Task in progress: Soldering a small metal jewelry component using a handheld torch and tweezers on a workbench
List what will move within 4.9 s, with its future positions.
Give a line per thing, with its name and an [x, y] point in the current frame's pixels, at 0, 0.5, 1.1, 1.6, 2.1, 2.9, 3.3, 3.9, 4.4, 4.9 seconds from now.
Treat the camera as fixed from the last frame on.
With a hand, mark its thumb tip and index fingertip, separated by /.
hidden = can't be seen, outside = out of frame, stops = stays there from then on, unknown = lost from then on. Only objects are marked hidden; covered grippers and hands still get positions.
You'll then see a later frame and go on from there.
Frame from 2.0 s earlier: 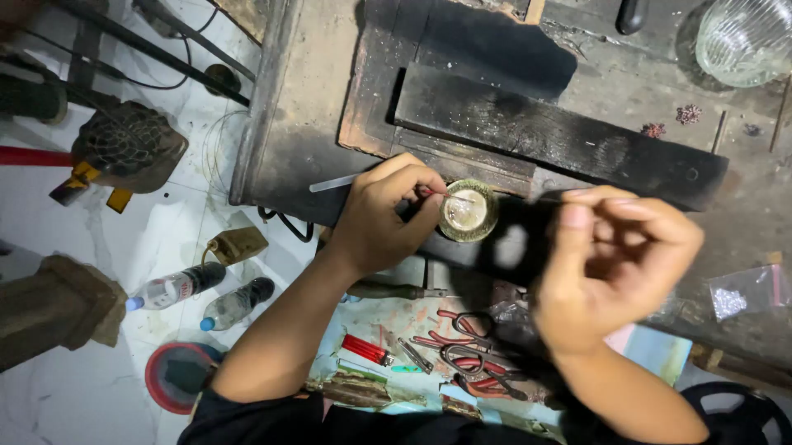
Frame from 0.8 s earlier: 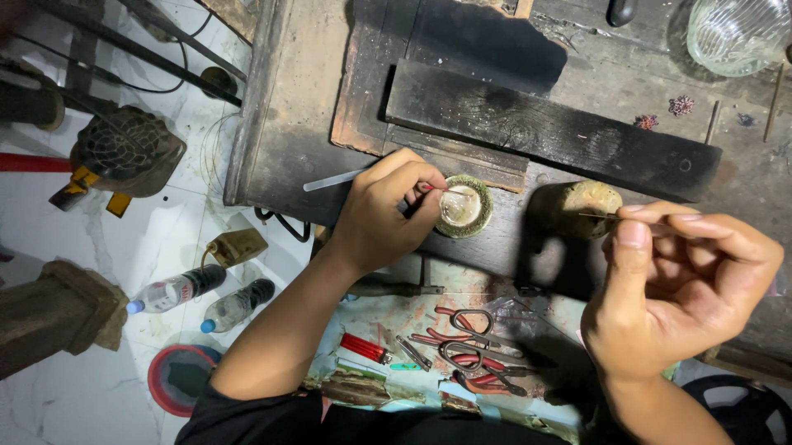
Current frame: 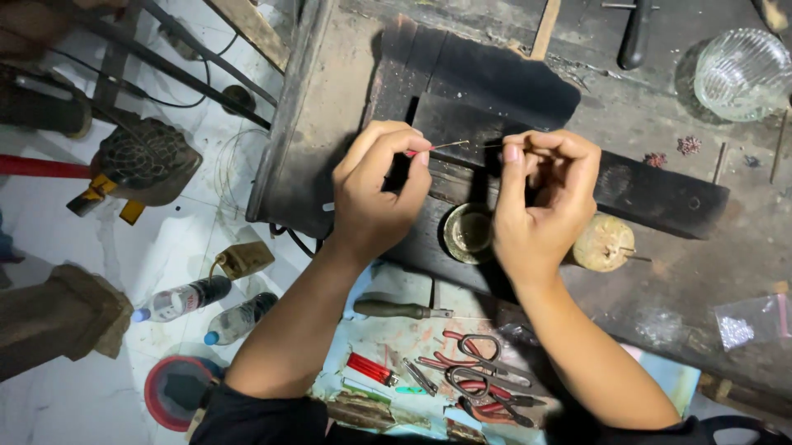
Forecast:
right hand: [521, 146]/[539, 146] [507, 141]/[523, 146] [532, 143]/[550, 149] [504, 141]/[520, 148] stops

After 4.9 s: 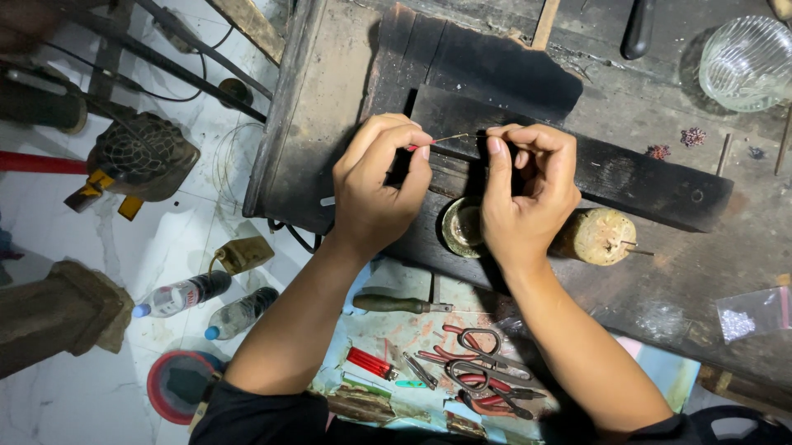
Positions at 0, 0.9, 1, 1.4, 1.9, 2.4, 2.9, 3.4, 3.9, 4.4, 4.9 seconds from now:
thin pick with red handle: [434, 141] [435, 141] [434, 141] [433, 143] [434, 141] [435, 142] [434, 142] [438, 205] [451, 210] stops
thin metal tweezers: [493, 133] [493, 134] [494, 134] [494, 134] [493, 134] [494, 134] [495, 134] [516, 137] [594, 229] [660, 255] [634, 248]
left hand: [420, 140]/[428, 144] [419, 140]/[427, 145] [420, 138]/[427, 145] [420, 142]/[426, 144] [421, 141]/[427, 144] [422, 141]/[428, 144] [419, 140]/[427, 145] [436, 201]/[435, 200] [442, 213]/[446, 214] [443, 208]/[449, 214] [449, 210]/[454, 214]
right hand: [500, 133]/[514, 140] [502, 133]/[516, 140] [503, 132]/[516, 139] [503, 132]/[519, 140] [502, 132]/[515, 139] [502, 133]/[516, 140] [502, 131]/[516, 138] [525, 135]/[543, 143] [615, 235]/[655, 254] [677, 257]/[726, 278] [653, 253]/[699, 271]

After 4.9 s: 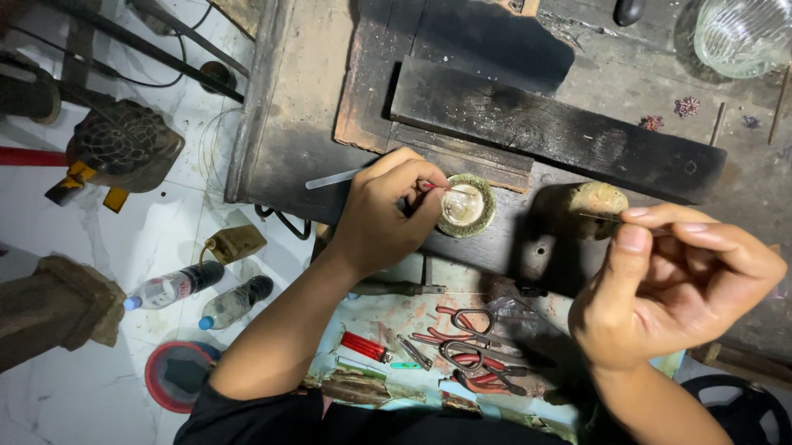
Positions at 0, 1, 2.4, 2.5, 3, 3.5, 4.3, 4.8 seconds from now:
thin pick with red handle: [443, 188] [415, 116] stops
thin metal tweezers: [625, 221] [483, 106] stops
left hand: [437, 189]/[442, 193] [400, 115]/[406, 118] stops
right hand: [644, 226]/[691, 242] [489, 101]/[505, 100] stops

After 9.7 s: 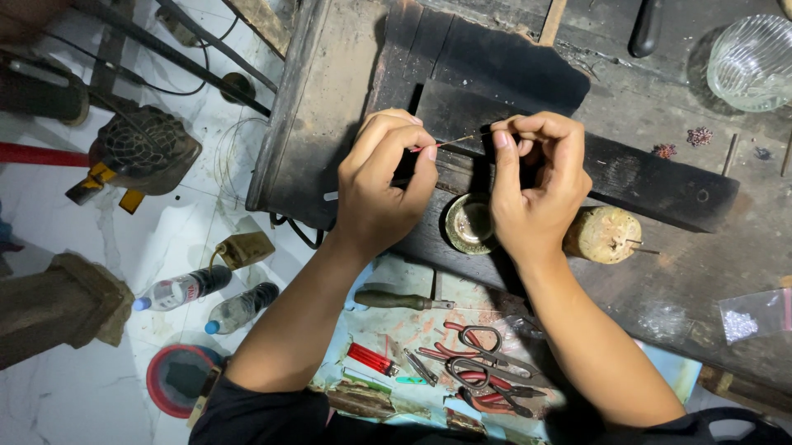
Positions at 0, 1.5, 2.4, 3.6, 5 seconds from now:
thin pick with red handle: [441, 145] [462, 217] [460, 214] [456, 209] [433, 132]
left hand: [428, 140]/[429, 147] [449, 217]/[453, 218] [447, 213]/[454, 215] [446, 209]/[453, 211] [418, 130]/[426, 134]
right hand: [506, 126]/[521, 127] [734, 311]/[783, 327] [504, 365]/[497, 361] [581, 298]/[610, 291] [497, 113]/[514, 111]

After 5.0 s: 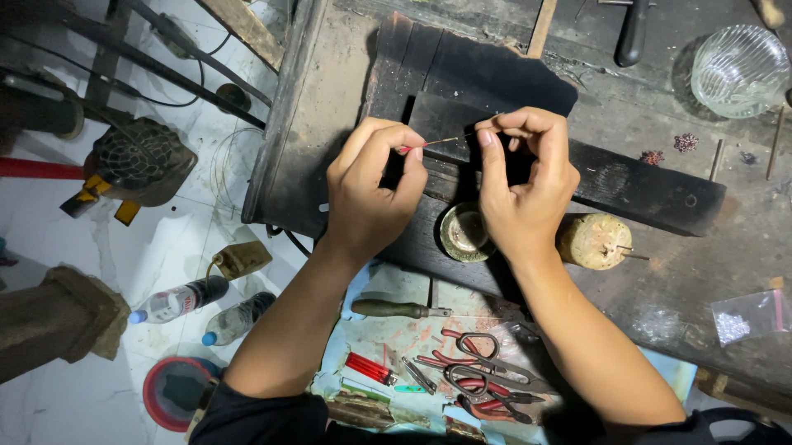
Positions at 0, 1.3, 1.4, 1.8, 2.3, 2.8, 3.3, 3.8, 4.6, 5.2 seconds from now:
thin pick with red handle: [426, 145] [426, 145] [425, 145] [426, 145] [426, 145] [425, 145] [424, 145] [424, 145] [418, 151] [452, 222]
thin metal tweezers: [488, 131] [486, 130] [485, 130] [486, 131] [486, 131] [486, 131] [485, 130] [484, 131] [493, 131] [660, 264]
left hand: [411, 143]/[419, 146] [411, 144]/[419, 147] [411, 144]/[419, 147] [410, 145]/[418, 148] [411, 144]/[419, 148] [409, 144]/[417, 148] [410, 144]/[418, 148] [410, 145]/[416, 147] [404, 152]/[410, 154] [442, 221]/[448, 228]
right hand: [489, 125]/[505, 123] [488, 126]/[504, 124] [489, 125]/[503, 125] [490, 125]/[504, 126] [488, 126]/[502, 127] [489, 126]/[504, 127] [492, 126]/[507, 127] [489, 126]/[504, 127] [499, 126]/[515, 126] [667, 263]/[713, 277]

